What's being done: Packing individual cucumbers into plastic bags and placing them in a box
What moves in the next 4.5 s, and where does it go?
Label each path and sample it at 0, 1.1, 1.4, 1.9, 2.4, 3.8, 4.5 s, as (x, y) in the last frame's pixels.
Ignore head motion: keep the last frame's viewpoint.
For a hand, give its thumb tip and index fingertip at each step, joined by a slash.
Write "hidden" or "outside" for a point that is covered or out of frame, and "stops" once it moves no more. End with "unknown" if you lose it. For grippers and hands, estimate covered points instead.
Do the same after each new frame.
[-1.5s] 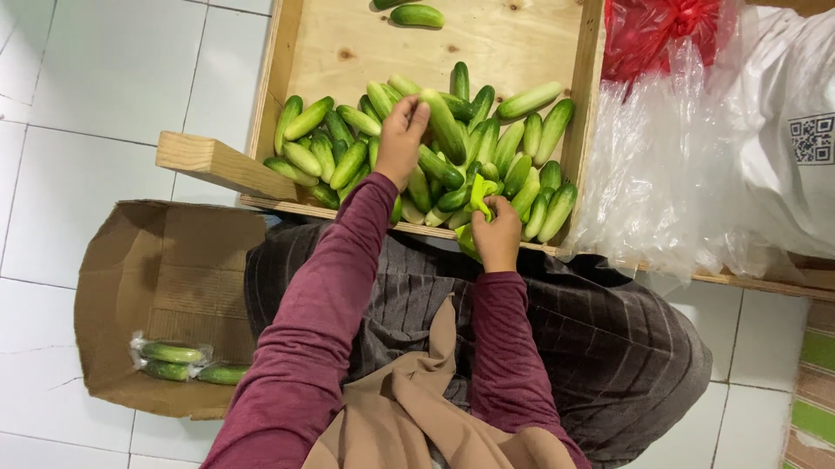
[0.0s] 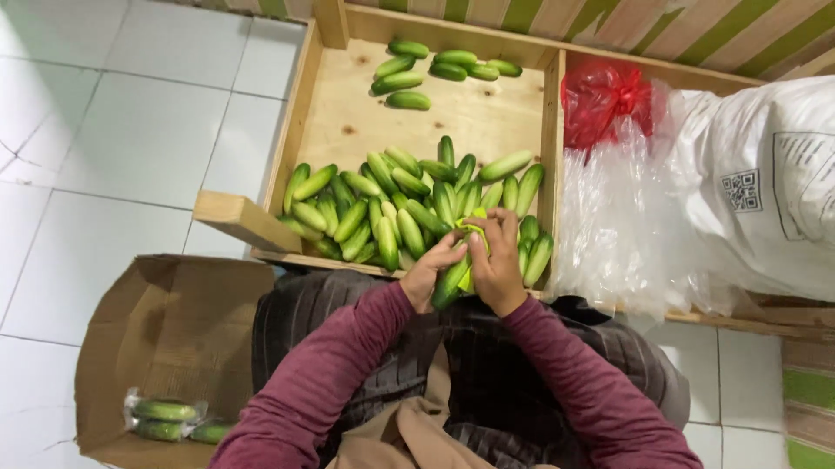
green cucumber: (453, 276) (430, 254) (439, 242) (430, 246) (452, 263) (435, 242) (431, 235)
yellow-green cloth: (471, 241) (436, 230) (428, 241) (422, 239) (456, 218) (426, 237) (414, 262)
left hand: (466, 246)/(473, 228) (429, 230)/(450, 218) (430, 222)/(455, 207) (424, 224)/(449, 220) (455, 231)/(467, 228) (423, 218)/(441, 222) (417, 208)/(441, 218)
right hand: (476, 232)/(466, 221) (436, 265)/(422, 238) (431, 271)/(414, 244) (430, 268)/(415, 242) (461, 238)/(453, 211) (433, 265)/(422, 240) (423, 292)/(409, 269)

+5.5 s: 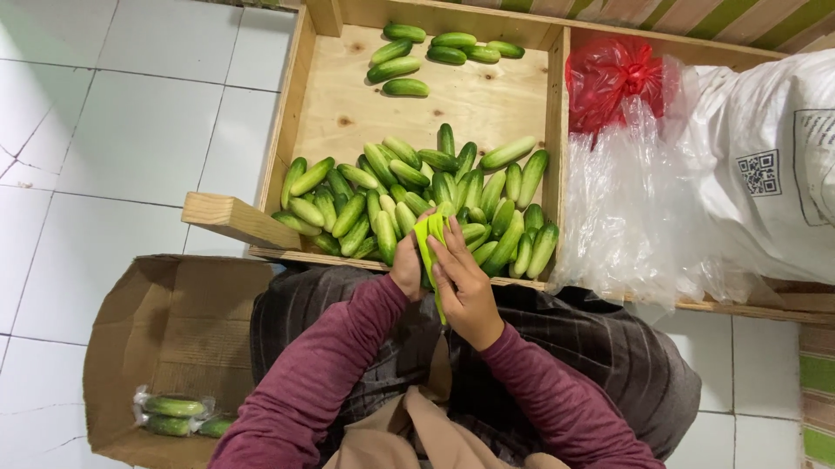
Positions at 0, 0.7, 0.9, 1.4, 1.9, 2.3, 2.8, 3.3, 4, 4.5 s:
green cucumber: (437, 238) (429, 235) (437, 239) (449, 250) stops
yellow-green cloth: (429, 241) (419, 237) (428, 241) (443, 259) (442, 260) (438, 257) (440, 256) stops
left hand: (425, 222)/(439, 209) (417, 222)/(435, 210) (418, 221)/(436, 210) (436, 236)/(449, 221) (435, 236)/(452, 222) (435, 233)/(450, 220) (435, 233)/(450, 221) (443, 240)/(460, 222) (445, 242)/(458, 227) (442, 234)/(454, 218)
right hand: (434, 264)/(427, 235) (426, 261)/(417, 235) (434, 266)/(426, 239) (448, 286)/(442, 255) (445, 283)/(438, 255) (442, 283)/(436, 252) (444, 285)/(438, 253) (453, 290)/(445, 258) (447, 299)/(442, 267) (436, 299)/(440, 261)

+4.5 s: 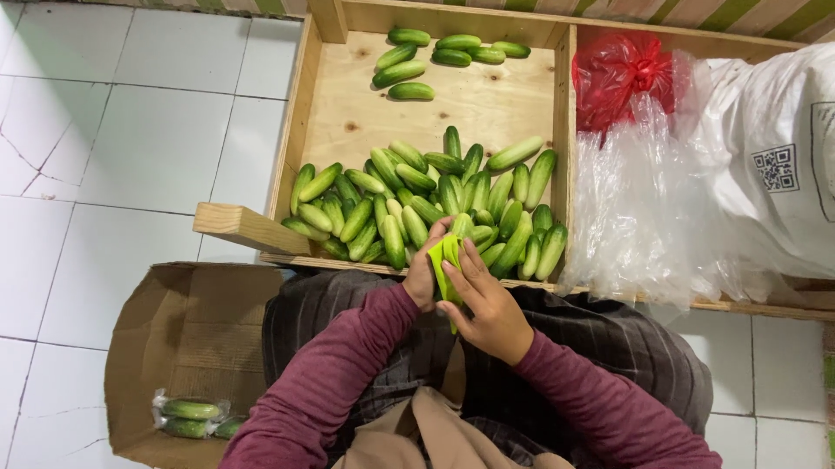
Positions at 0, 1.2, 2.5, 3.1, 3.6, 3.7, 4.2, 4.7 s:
green cucumber: (453, 249) (438, 235) (442, 232) (449, 245) (459, 261) (449, 252) (462, 261) (450, 254)
yellow-green cloth: (444, 263) (416, 267) (422, 262) (439, 242) (468, 223) (442, 240) (472, 220) (442, 238)
left hand: (446, 235)/(457, 219) (425, 216)/(456, 208) (428, 219)/(463, 225) (440, 225)/(455, 214) (450, 232)/(460, 225) (442, 224)/(462, 218) (462, 238)/(480, 226) (450, 229)/(460, 220)
right hand: (438, 300)/(441, 262) (437, 285)/(415, 272) (435, 285)/(417, 266) (450, 270)/(438, 245) (472, 255)/(465, 223) (454, 270)/(441, 244) (481, 245)/(472, 218) (454, 264)/(440, 241)

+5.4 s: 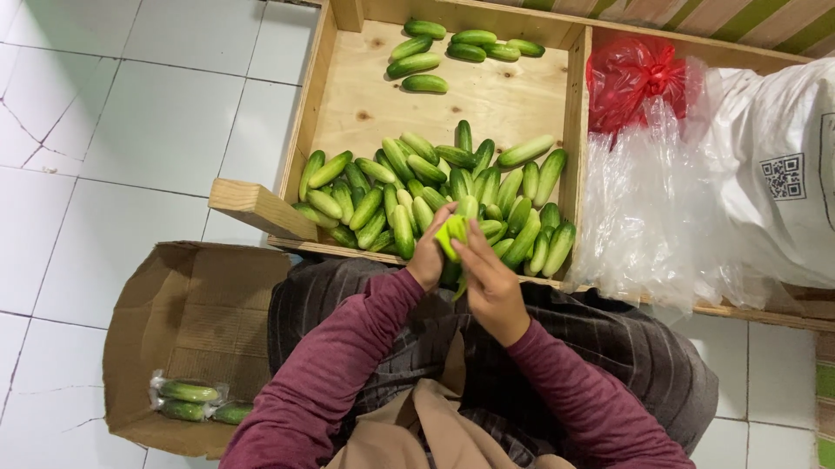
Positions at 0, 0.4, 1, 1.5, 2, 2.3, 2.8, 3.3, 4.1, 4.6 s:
green cucumber: (458, 240) (469, 256) (468, 256) (460, 254) (456, 243) (465, 251) (457, 249) (456, 251) (458, 254) (449, 239)
yellow-green cloth: (450, 236) (482, 217) (478, 216) (471, 220) (455, 232) (485, 218) (468, 221) (462, 226) (478, 220) (448, 237)
left hand: (451, 219)/(466, 206) (471, 228)/(473, 217) (474, 232)/(476, 217) (464, 230)/(465, 214) (451, 222)/(458, 209) (464, 229)/(468, 218) (456, 217)/(472, 202) (461, 222)/(478, 206) (461, 221)/(470, 218) (440, 209)/(452, 205)
right hand: (463, 262)/(449, 242) (485, 246)/(478, 219) (484, 245)/(477, 219) (476, 249)/(469, 225) (467, 256)/(454, 236) (490, 242)/(486, 214) (477, 250)/(467, 224) (474, 252)/(460, 230) (481, 247)/(474, 220) (460, 259)/(445, 241)

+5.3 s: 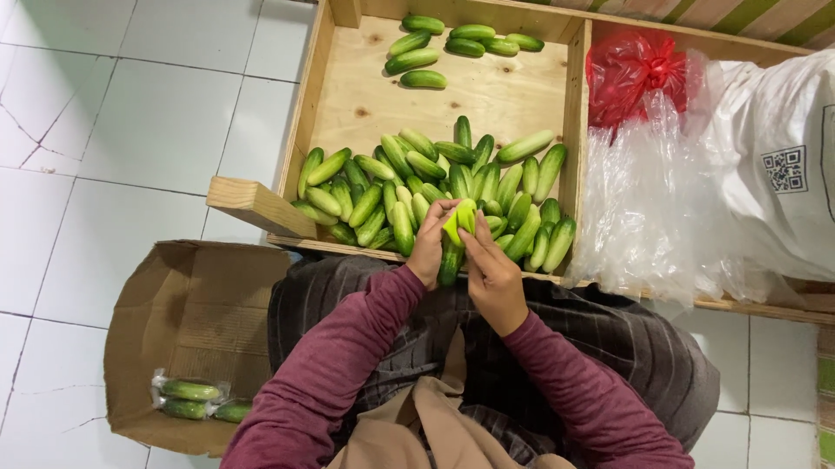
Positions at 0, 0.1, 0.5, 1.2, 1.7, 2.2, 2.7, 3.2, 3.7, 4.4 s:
green cucumber: (455, 242) (456, 243) (443, 224) (469, 236) (578, 307) (611, 305) (657, 315) (685, 321) (644, 320) (548, 223)
yellow-green cloth: (459, 223) (461, 220) (439, 247) (464, 265) (480, 237) stops
clear plastic bag: hidden hidden hidden hidden hidden (589, 252) (646, 268) (614, 313) (576, 298) (468, 227)
left hand: (451, 208)/(460, 202) (450, 205)/(458, 200) (437, 198)/(441, 194) (461, 213)/(454, 198) (553, 249)/(556, 257) (583, 266)/(575, 261) (639, 269)/(644, 256) (572, 329)/(589, 305) (546, 331)/(557, 312) (475, 238)/(469, 234)
right hand: (470, 252)/(457, 228) (471, 249)/(459, 224) (454, 265)/(433, 255) (482, 244)/(481, 230) (563, 327)/(569, 298) (602, 316)/(610, 291) (643, 315)/(653, 297) (653, 307)/(684, 302) (593, 321)/(633, 303) (536, 251)/(546, 198)

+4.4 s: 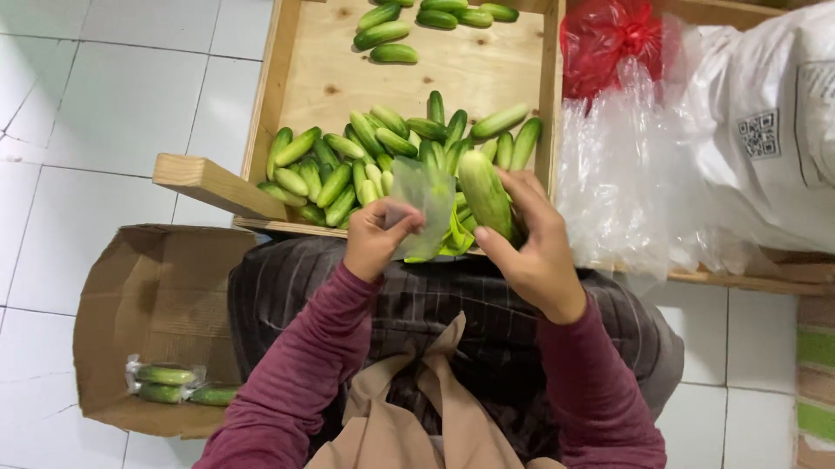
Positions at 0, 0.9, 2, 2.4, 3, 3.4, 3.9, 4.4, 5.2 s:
green cucumber: (487, 197) (506, 222) (422, 257) (444, 261) (395, 213) (385, 213) (405, 222) (423, 234) (445, 244)
clear plastic bag: (423, 206) (453, 225) (435, 261) (471, 259) (385, 167) (371, 165) (409, 179) (447, 193) (483, 213)
left hand: (430, 217)/(424, 213) (452, 235)/(441, 224) (450, 256)/(445, 258) (471, 275)/(466, 256) (414, 199)/(424, 220) (401, 200)/(409, 199) (436, 220)/(433, 221) (449, 232)/(447, 234) (465, 253)/(454, 249)
right hand: (475, 226)/(484, 171) (513, 240)/(514, 209) (444, 249)/(437, 257) (486, 240)/(485, 243) (456, 251)/(455, 211) (462, 239)/(456, 232) (441, 246)/(449, 199) (447, 227)/(449, 206) (463, 237)/(466, 213)

